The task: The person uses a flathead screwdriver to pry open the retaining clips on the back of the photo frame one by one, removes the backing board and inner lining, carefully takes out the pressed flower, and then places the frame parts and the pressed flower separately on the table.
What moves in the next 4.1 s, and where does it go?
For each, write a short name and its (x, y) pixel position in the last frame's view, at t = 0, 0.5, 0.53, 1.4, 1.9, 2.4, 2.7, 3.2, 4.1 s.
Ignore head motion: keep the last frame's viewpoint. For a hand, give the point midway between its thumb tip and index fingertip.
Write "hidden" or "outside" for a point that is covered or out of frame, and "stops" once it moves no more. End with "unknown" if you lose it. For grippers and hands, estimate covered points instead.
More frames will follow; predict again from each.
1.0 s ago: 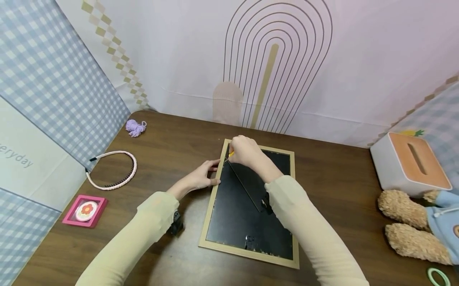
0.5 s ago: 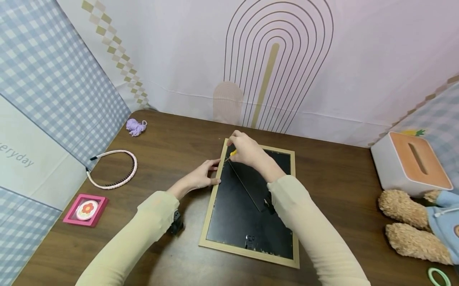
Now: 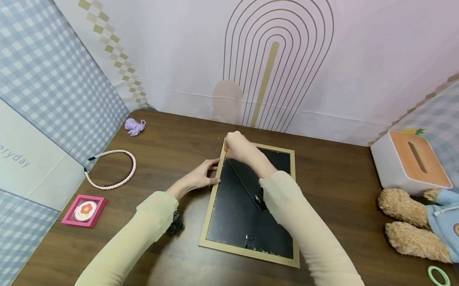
wooden photo frame with black backing: (252, 199) (252, 198) (252, 198) (254, 197) (254, 198) (259, 212) (259, 213) (258, 214) (268, 216)
yellow-handled flathead screwdriver: (227, 150) (243, 156) (244, 156) (272, 166) (288, 173) (302, 179) stops
left hand: (222, 169) (222, 169) (222, 169) (222, 168) (221, 168) (213, 180) (216, 159) (213, 163) (203, 220)
right hand: (228, 153) (225, 153) (227, 153) (272, 166) (290, 172) (305, 179) (304, 179) (300, 179) (300, 180)

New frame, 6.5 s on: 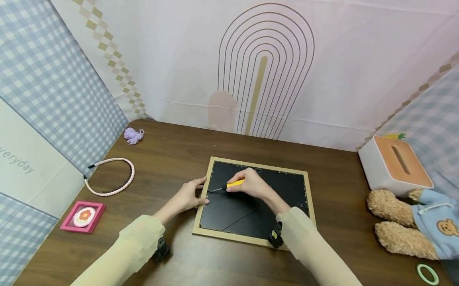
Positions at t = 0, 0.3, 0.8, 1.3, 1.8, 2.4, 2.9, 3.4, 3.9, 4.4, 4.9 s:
yellow-handled flathead screwdriver: (228, 186) (223, 185) (214, 180) (212, 178) (206, 180) hidden hidden (224, 181) (221, 180) (218, 179) (216, 178)
right hand: (229, 187) (222, 186) (214, 184) (212, 182) (209, 181) (205, 182) (206, 181) (222, 183) (209, 174) (209, 181) (214, 182)

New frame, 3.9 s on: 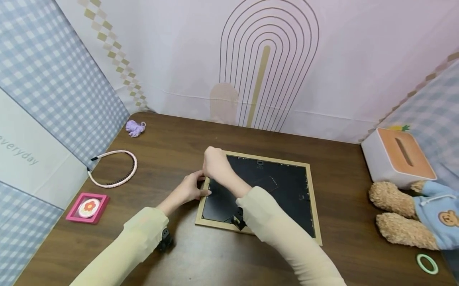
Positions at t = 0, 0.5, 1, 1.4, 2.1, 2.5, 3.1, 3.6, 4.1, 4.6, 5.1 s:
wooden photo frame with black backing: (259, 194) (257, 193) (257, 191) (257, 192) (259, 192) (259, 192) (260, 197) (259, 198) (257, 180) stops
yellow-handled flathead screwdriver: (223, 173) (220, 172) (217, 171) (219, 168) (222, 168) (224, 168) (281, 168) (278, 177) (255, 192) (247, 193) (242, 189)
left hand: (212, 182) (211, 181) (211, 180) (211, 180) (211, 180) (209, 181) (213, 181) (221, 170) (220, 195) (222, 188) (222, 188)
right hand: (210, 167) (210, 174) (216, 175) (217, 173) (210, 169) (226, 167) (281, 167) (280, 176) (257, 192) (249, 195) (245, 191)

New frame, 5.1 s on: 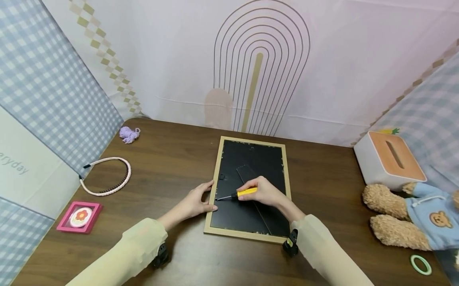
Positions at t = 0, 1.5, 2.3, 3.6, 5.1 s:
wooden photo frame with black backing: (250, 187) (251, 185) (251, 186) (256, 205) (257, 205)
yellow-handled flathead screwdriver: (237, 194) hidden (231, 179) (247, 175) (230, 169)
left hand: (217, 193) (216, 199) (217, 192) (221, 175) (222, 175)
right hand: (240, 196) (209, 187) (230, 182) (247, 176) (230, 170)

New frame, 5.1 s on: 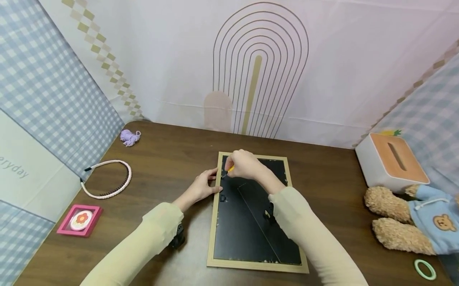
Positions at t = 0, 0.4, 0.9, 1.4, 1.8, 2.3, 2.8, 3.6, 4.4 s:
yellow-handled flathead screwdriver: (229, 172) (231, 171) (236, 171) (238, 169) (239, 170) (244, 170) (238, 169) (232, 164) (234, 164)
right hand: (230, 172) (231, 172) (240, 174) (241, 169) (245, 169) (250, 171) (241, 171) (231, 167) (234, 165)

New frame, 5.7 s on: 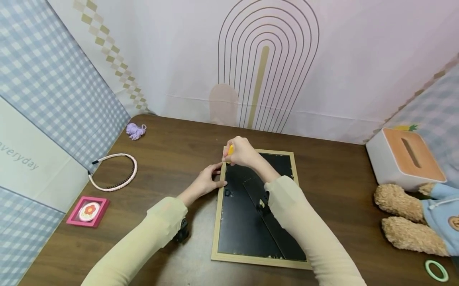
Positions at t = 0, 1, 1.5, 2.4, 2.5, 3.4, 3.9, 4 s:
wooden photo frame with black backing: (261, 203) (264, 211) (266, 216) (263, 210) stops
yellow-handled flathead screwdriver: (230, 153) (287, 170) (284, 168) (242, 186) (242, 186) (237, 185) (227, 174) (221, 172)
right hand: (227, 159) (287, 169) (285, 165) (245, 186) (245, 186) (239, 184) (222, 180) (217, 178)

